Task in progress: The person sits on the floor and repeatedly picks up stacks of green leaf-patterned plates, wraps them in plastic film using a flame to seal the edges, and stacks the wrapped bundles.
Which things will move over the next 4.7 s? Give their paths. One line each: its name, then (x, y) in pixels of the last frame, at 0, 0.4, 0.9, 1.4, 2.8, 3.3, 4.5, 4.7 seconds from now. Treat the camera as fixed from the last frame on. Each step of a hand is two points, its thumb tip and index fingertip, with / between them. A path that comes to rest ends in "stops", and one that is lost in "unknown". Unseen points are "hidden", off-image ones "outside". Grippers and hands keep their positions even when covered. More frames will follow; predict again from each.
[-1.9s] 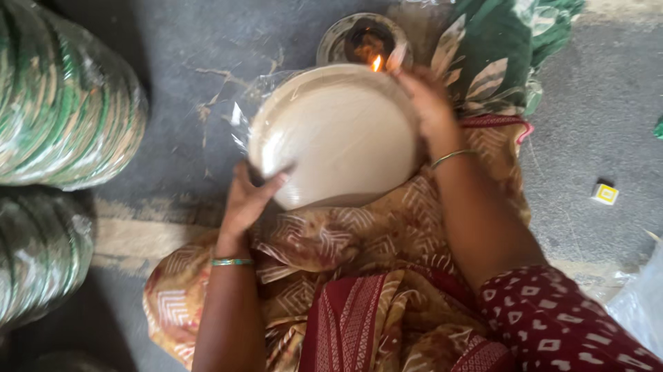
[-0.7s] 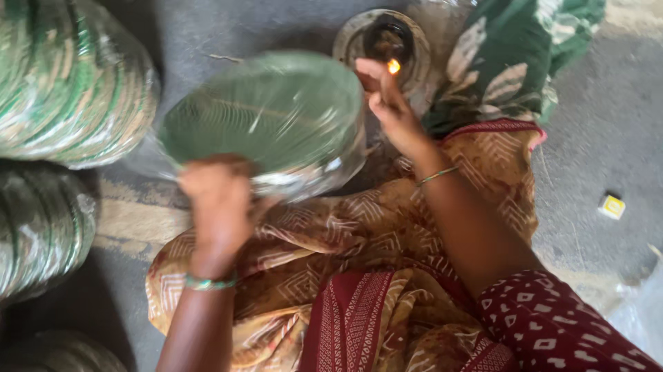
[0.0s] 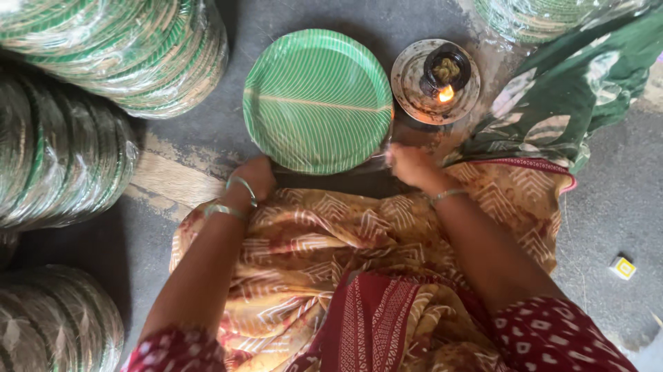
plastic-wrapped bundle of green leaf-patterned plates: (318, 101) (384, 180) (344, 131) (381, 137) (385, 132) (375, 131) outside outside
left hand: (269, 170)/(264, 162) (210, 77)/(203, 79) (267, 70)/(263, 68) (336, 74)/(328, 80) (305, 100)/(308, 113) (333, 125)/(310, 124) (166, 123)/(157, 127) (188, 130)/(217, 119)
right hand: (385, 150)/(389, 152) (474, 19)/(465, 27) (433, 99)/(430, 103) (456, 105)/(461, 101) (456, 92)/(453, 89) (447, 103)/(444, 104) outside outside

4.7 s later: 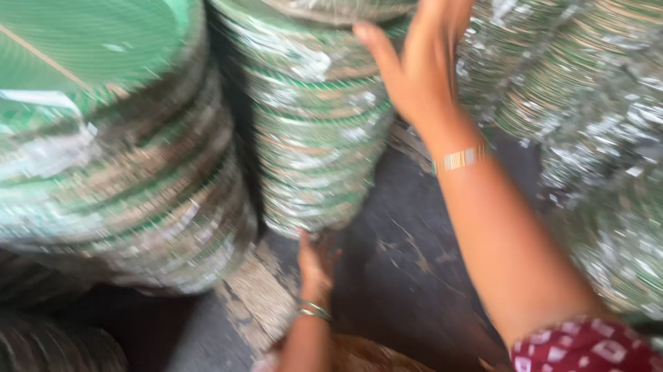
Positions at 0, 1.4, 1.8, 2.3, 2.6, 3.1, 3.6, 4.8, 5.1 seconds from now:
tall stack of green plates in loose plastic: hidden hidden hidden (503, 102) (529, 86) (521, 197) (489, 206) (455, 100) (484, 125)
plastic-wrapped bundle of green leaf-patterned plates: hidden hidden hidden hidden hidden (658, 91) (582, 99) outside outside
left hand: (301, 233)/(318, 231) (331, 287)/(341, 281) outside (383, 330)/(388, 329) (393, 264)/(397, 263) (338, 258)/(336, 254) (334, 286)/(321, 272) (375, 134)/(362, 131) outside
right hand: (371, 57)/(422, 2) (371, 164)/(377, 156) (490, 121)/(477, 133) (485, 133)/(477, 141) (465, 188)/(462, 204) (459, 354)/(459, 366) (389, 348)/(439, 329) (409, 356)/(407, 346) (400, 350)/(397, 338)

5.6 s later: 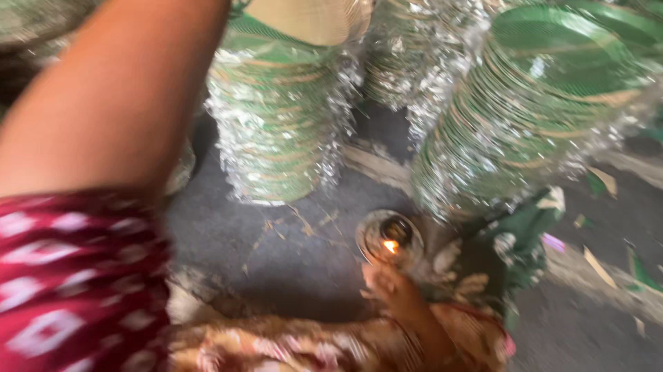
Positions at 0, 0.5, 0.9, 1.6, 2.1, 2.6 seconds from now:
plastic-wrapped bundle of green leaf-patterned plates: (298, 17) (266, 267) (271, 236) (265, 236) (276, 237) (280, 234)
left hand: (245, 26)/(236, 22) (198, 132)/(205, 154) (197, 273)/(199, 266) (199, 246)/(176, 255) (239, 269)/(237, 279) (243, 279)/(241, 276)
right hand: (370, 281)/(364, 272) (388, 246)/(390, 234) (342, 269)/(342, 271) (327, 261)/(342, 256) (319, 276)/(319, 291) (336, 262)/(337, 264)

